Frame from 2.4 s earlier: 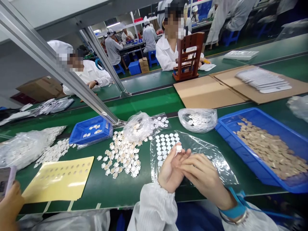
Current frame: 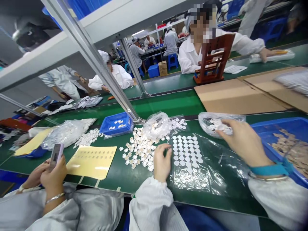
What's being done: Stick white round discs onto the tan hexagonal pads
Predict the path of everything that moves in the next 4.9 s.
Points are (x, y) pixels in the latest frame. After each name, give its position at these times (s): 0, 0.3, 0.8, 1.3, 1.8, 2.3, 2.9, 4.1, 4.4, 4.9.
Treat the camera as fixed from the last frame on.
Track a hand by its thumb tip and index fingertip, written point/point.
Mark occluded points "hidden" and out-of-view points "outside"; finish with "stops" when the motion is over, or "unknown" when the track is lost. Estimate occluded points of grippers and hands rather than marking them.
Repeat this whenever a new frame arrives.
hexagonal pad: hidden hidden (182, 149) (194, 153) (198, 156) (202, 159) (204, 161) (209, 160) (212, 164) (216, 166)
left hand: (171, 149)/(172, 146) (158, 140)/(157, 140) (179, 149)/(180, 149) (197, 155)/(196, 157) (199, 159)/(200, 153) (204, 161)/(203, 153) (207, 162)/(206, 155) (211, 161)/(211, 155) (214, 165)/(214, 158) (219, 166)/(219, 160)
right hand: (217, 130)/(220, 123) (206, 138)/(208, 132) (190, 157)/(186, 149) (198, 151)/(194, 156) (203, 159)/(201, 158) (207, 161)/(206, 159) (210, 162)/(210, 161) (217, 165)/(218, 168) (220, 165)/(218, 165) (219, 167)/(222, 172)

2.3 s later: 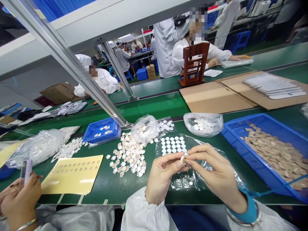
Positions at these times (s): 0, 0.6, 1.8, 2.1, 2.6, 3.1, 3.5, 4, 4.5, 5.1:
hexagonal pad: (183, 160) (185, 162) (189, 161) (191, 164) (195, 166) (169, 149) (174, 151) (174, 150) (178, 150) (188, 165)
white round disc: hidden hidden hidden hidden hidden hidden hidden (183, 171) (178, 175) (192, 167)
left hand: (184, 162)/(185, 154) (187, 163)/(187, 155) (191, 161)/(192, 155) (192, 165)/(194, 158) (197, 165)/(198, 159) (167, 148)/(168, 145) (172, 150)/(173, 148) (172, 150)/(173, 148) (173, 149)/(175, 145) (185, 165)/(188, 158)
right hand: (189, 161)/(186, 160) (191, 162)/(190, 161) (197, 164)/(196, 167) (199, 164)/(196, 164) (198, 166)/(199, 170) (248, 145)/(250, 146) (178, 170)/(180, 173) (179, 170)/(180, 172) (180, 177)/(178, 173) (193, 170)/(194, 166)

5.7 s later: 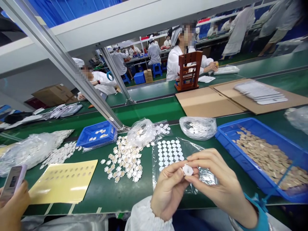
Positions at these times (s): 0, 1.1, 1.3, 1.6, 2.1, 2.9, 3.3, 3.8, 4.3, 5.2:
hexagonal pad: (187, 169) (191, 173) (190, 173) (191, 151) (192, 134) hidden hidden hidden hidden hidden
white round disc: (189, 171) (192, 173) (191, 173) (192, 151) (192, 134) hidden hidden hidden hidden hidden
hexagonal pad: hidden hidden hidden hidden hidden (163, 170) (171, 173) (170, 174) (173, 178) (180, 181)
left hand: (185, 169)/(189, 162) (186, 171)/(193, 166) (194, 176)/(191, 169) (192, 170)/(184, 163) (139, 170)/(139, 171) (162, 167)/(164, 172) (171, 175)/(170, 175) (170, 175)/(172, 167) (175, 180)/(175, 171) (182, 185)/(181, 176)
right hand: (189, 174)/(190, 167) (191, 177)/(192, 168) (192, 176)/(192, 170) (186, 177)/(181, 170) (189, 137)/(190, 132) (165, 170)/(164, 169) (174, 176)/(172, 170) (177, 174)/(175, 176) (180, 177)/(178, 179) (187, 179)/(185, 182)

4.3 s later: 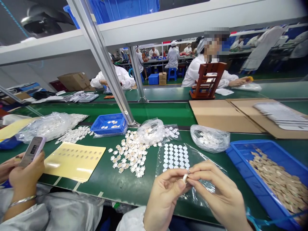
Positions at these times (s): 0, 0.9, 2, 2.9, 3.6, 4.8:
hexagonal pad: (185, 178) (192, 183) (168, 156) (182, 155) (189, 160) (188, 164)
white round disc: hidden hidden hidden (178, 176) (183, 184) (218, 165)
left hand: (188, 180)/(188, 173) (195, 187)/(194, 179) (167, 155)/(166, 153) (179, 154)/(181, 152) (183, 158)/(187, 154) (182, 161)/(185, 156)
right hand: (192, 179)/(191, 181) (200, 184)/(199, 185) (224, 169)/(224, 166) (183, 182)/(181, 179) (187, 185)/(186, 181) (221, 167)/(227, 162)

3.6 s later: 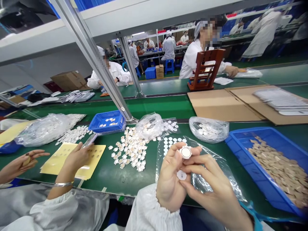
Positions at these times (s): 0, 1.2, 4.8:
white round disc: (181, 175) (215, 155) hidden
left hand: (180, 150)/(183, 146) (179, 153)/(182, 148) (161, 161)/(166, 163)
right hand: (185, 176)/(184, 172) (217, 157)/(223, 152) unknown

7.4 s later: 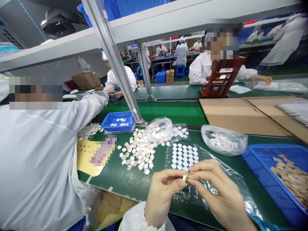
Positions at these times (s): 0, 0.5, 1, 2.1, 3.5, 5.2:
hexagonal pad: (185, 178) (187, 181) (189, 179) (180, 167) (190, 184) (177, 165)
left hand: (187, 182)/(185, 174) (190, 184)/(188, 176) (190, 179)/(189, 173) (182, 170)/(176, 159) (188, 180)/(191, 177) (173, 163)/(177, 160)
right hand: (192, 179)/(191, 180) (195, 180)/(193, 181) (193, 178)/(195, 185) (295, 183)/(290, 177) (191, 193)/(189, 177) (186, 190)/(185, 183)

